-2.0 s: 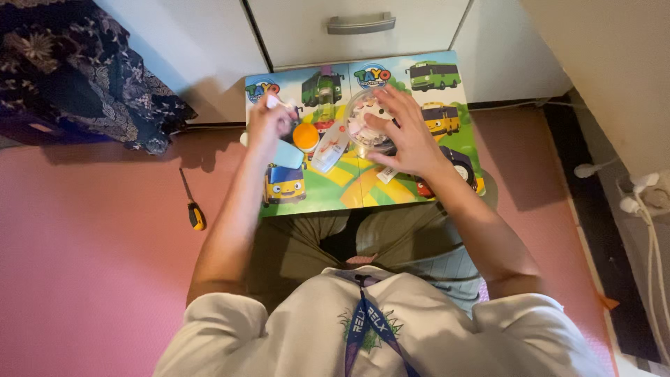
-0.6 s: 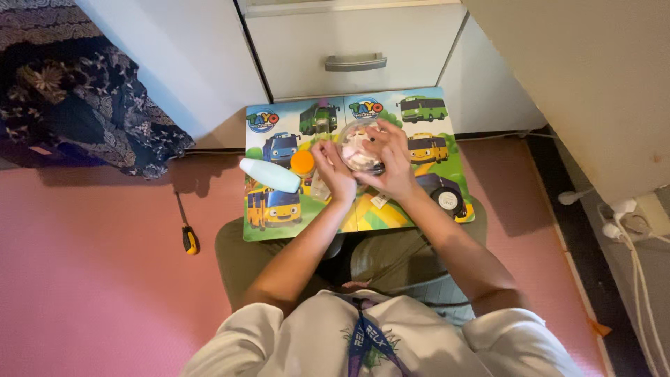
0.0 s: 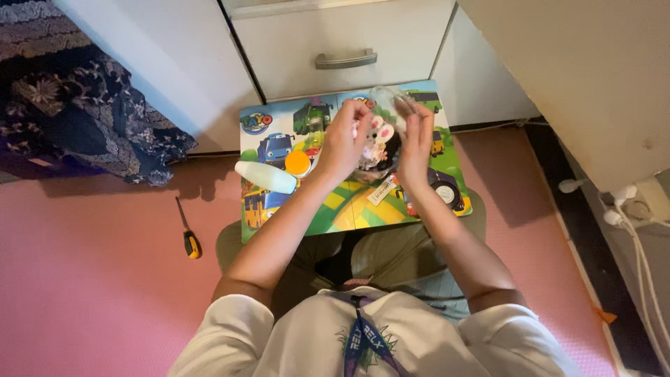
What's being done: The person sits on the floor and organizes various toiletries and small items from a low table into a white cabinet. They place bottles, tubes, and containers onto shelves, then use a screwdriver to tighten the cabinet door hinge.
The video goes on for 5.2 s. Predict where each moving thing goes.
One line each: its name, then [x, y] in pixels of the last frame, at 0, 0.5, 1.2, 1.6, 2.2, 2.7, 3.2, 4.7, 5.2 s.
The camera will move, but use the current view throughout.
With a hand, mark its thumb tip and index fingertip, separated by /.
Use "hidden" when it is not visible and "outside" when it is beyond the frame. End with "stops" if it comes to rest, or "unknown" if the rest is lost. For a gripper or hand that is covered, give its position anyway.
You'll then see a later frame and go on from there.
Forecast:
clear round container of hair accessories: [376, 152] [376, 152] [370, 152] [367, 152] [354, 64] outside outside hidden hidden
clear round plastic lid: [393, 108] [387, 116] [371, 143] [367, 142] [352, 44] hidden hidden hidden hidden
left hand: [370, 118]/[365, 114] [308, 95]/[350, 89] [341, 127]/[337, 88] [319, 130]/[322, 97] [361, 119]/[312, 31] outside outside [294, 85]/[290, 57] [276, 168]/[252, 159]
right hand: [414, 116]/[409, 105] [390, 140]/[403, 109] [384, 161]/[397, 118] [381, 167]/[402, 114] [360, 97]/[393, 25] outside outside unknown

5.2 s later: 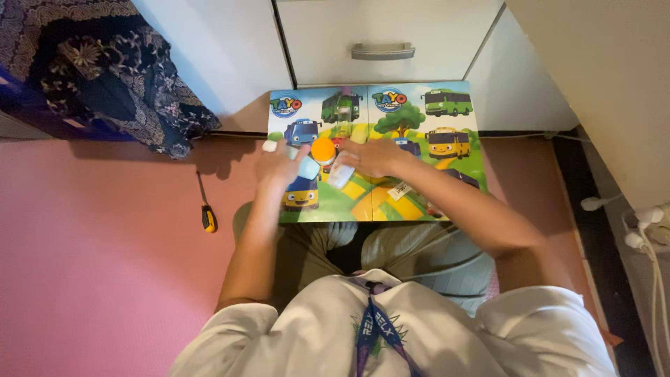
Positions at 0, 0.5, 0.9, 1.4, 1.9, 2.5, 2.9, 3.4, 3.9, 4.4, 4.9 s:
pale mint bottle with white cap: [295, 161] [309, 87] outside outside outside stops
clear bottle with yellow cap: [344, 165] [387, 93] [400, 11] outside outside outside stops
small white jar with orange lid: [323, 153] [323, 153] [323, 153] [323, 153] [323, 153] [329, 131] [332, 117] [362, 30] outside outside outside
green spray bottle with purple cap: [343, 111] [343, 111] [343, 111] [343, 111] [343, 111] [349, 114] [352, 103] [413, 41] outside outside outside
left hand: [306, 150]/[284, 139] [309, 89]/[279, 59] outside outside [332, 19]/outside [346, 156]/[334, 115] [339, 125]/[334, 110] [359, 24]/[359, 11] outside outside [428, 180]/[427, 151]
right hand: [343, 160]/[340, 146] [382, 104]/[376, 80] [392, 31]/outside outside outside [340, 107]/[351, 96] [355, 116]/[355, 90] [431, 49]/[415, 43] outside outside [436, 10]/outside

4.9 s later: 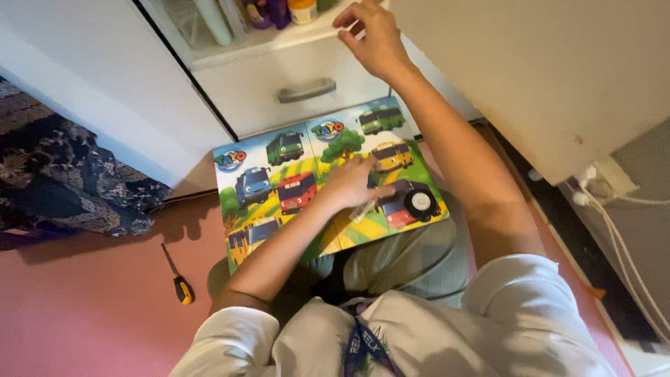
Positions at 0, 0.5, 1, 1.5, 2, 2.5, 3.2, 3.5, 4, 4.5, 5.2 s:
pale mint bottle with white cap: [214, 19] [214, 19] [214, 19] [214, 19] [214, 19] [214, 19] [214, 19] [214, 19] [178, 13] [150, 25] [149, 33]
clear bottle with yellow cap: [234, 16] [234, 16] [234, 16] [234, 16] [234, 16] [234, 16] [234, 16] [234, 16] outside outside outside
small white and orange tube: [363, 209] [326, 126] [298, 134] [283, 131] outside hidden hidden hidden hidden hidden hidden
round black compact: [420, 201] [418, 197] [356, 35] outside outside stops
left hand: [384, 194]/[375, 166] [331, 138]/[331, 134] [303, 139]/[312, 131] [283, 140]/[280, 126] outside outside outside outside outside outside outside
right hand: [342, 37]/[342, 25] [425, 222]/[408, 182] [344, 58]/[366, 26] [334, 11]/[339, 8] [330, 43]/[331, 11] [327, 48]/[332, 15] [327, 47]/[331, 16] [324, 46]/[331, 14] [248, 24]/[243, 21] [234, 21]/[235, 21] outside

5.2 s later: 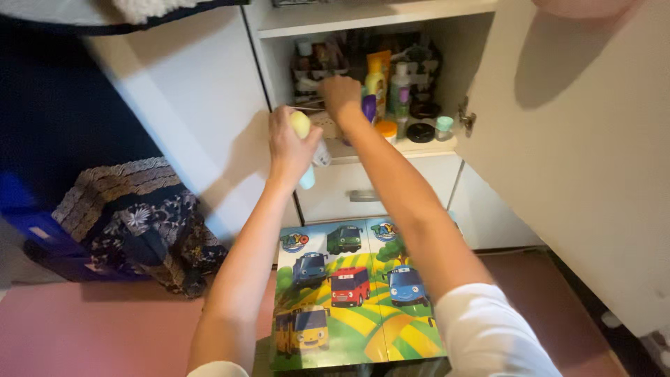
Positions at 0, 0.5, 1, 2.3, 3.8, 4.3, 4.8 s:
pale mint bottle with white cap: [305, 165] [359, 164] [512, 120] [335, 28] hidden hidden hidden
clear bottle with yellow cap: [311, 139] [336, 135] [439, 94] [401, 26] hidden hidden hidden
left hand: [317, 128]/[296, 113] [333, 121]/[317, 115] [406, 89]/[394, 69] [307, 34]/[298, 18] [310, 63]/[309, 65] [312, 60]/[313, 56] [318, 73]/[312, 56]
right hand: [325, 88]/[330, 93] [343, 135]/[335, 127] [403, 130]/[411, 99] [388, 39]/[412, 23] [327, 39]/[330, 22] [341, 32]/[338, 23] [332, 50]/[337, 40]

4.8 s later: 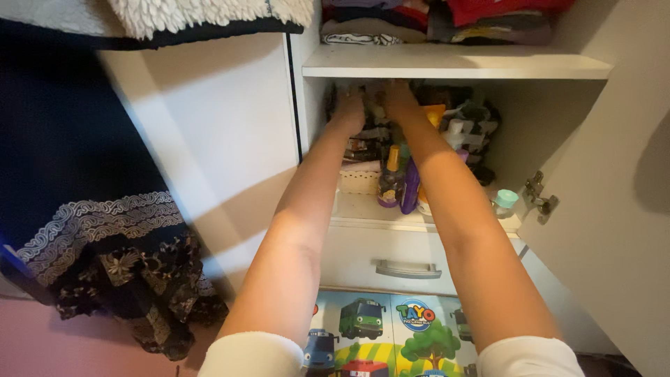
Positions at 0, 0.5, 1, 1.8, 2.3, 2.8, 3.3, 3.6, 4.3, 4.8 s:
left hand: [356, 114]/[353, 94] [350, 108]/[345, 89] [354, 70]/[351, 67] [371, 83]/[366, 72] [355, 85]/[350, 59] [374, 64]/[361, 51] [352, 59]/[350, 53] [363, 67]/[356, 63] [363, 94]/[354, 78] [370, 329]/[370, 307]
right hand: [378, 93]/[384, 83] [373, 88]/[379, 79] [381, 75]/[383, 62] [383, 66]/[386, 57] [375, 120]/[364, 114] [370, 121]/[364, 118] [362, 131]/[359, 114] [359, 131]/[358, 111] [387, 95]/[377, 91] [471, 334]/[460, 314]

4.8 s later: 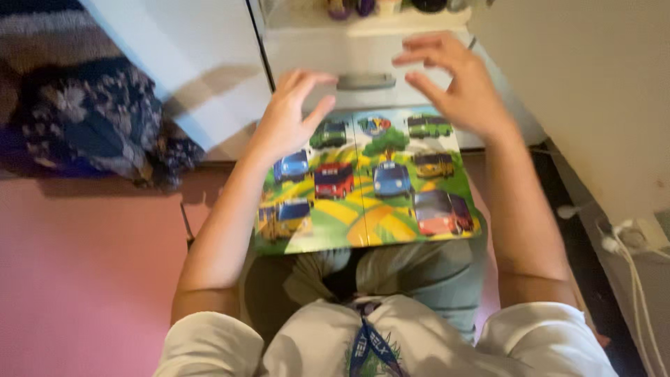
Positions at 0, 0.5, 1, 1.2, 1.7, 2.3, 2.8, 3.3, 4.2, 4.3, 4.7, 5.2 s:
left hand: [329, 103]/[327, 85] [332, 216]/[317, 190] [328, 214]/[317, 192] [326, 214]/[314, 194] [298, 226]/[280, 208] [314, 207]/[291, 184] [342, 212]/[319, 187] [343, 215]/[321, 189] [344, 214]/[322, 189] [344, 214]/[322, 188] [344, 214]/[322, 189] [269, 205]/[312, 171]
right hand: [413, 78]/[403, 62] [403, 213]/[400, 186] [400, 215]/[398, 188] [397, 214]/[396, 187] [407, 205]/[406, 195] [422, 196]/[416, 184] [396, 215]/[398, 188] [398, 217]/[400, 191] [398, 215]/[400, 190] [398, 215]/[400, 190] [398, 215]/[401, 190] [495, 190]/[451, 159]

